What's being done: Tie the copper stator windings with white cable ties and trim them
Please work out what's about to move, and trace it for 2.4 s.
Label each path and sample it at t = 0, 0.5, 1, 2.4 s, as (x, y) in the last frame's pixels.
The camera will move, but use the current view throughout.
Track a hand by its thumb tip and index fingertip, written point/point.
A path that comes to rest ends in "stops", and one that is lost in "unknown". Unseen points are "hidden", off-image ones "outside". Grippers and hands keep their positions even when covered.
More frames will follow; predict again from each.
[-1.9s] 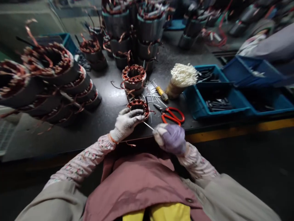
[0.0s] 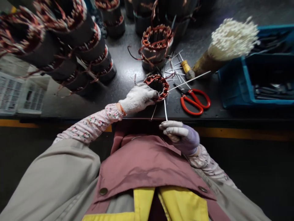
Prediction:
white cable tie: (165, 110) (160, 113) (162, 92) hidden
left hand: (153, 103)/(156, 98) (153, 103)/(157, 93) (157, 99)/(159, 88) (157, 100)/(162, 97)
right hand: (168, 133)/(168, 133) (166, 135)/(165, 136) (158, 109)/(158, 109) (155, 103)/(158, 103)

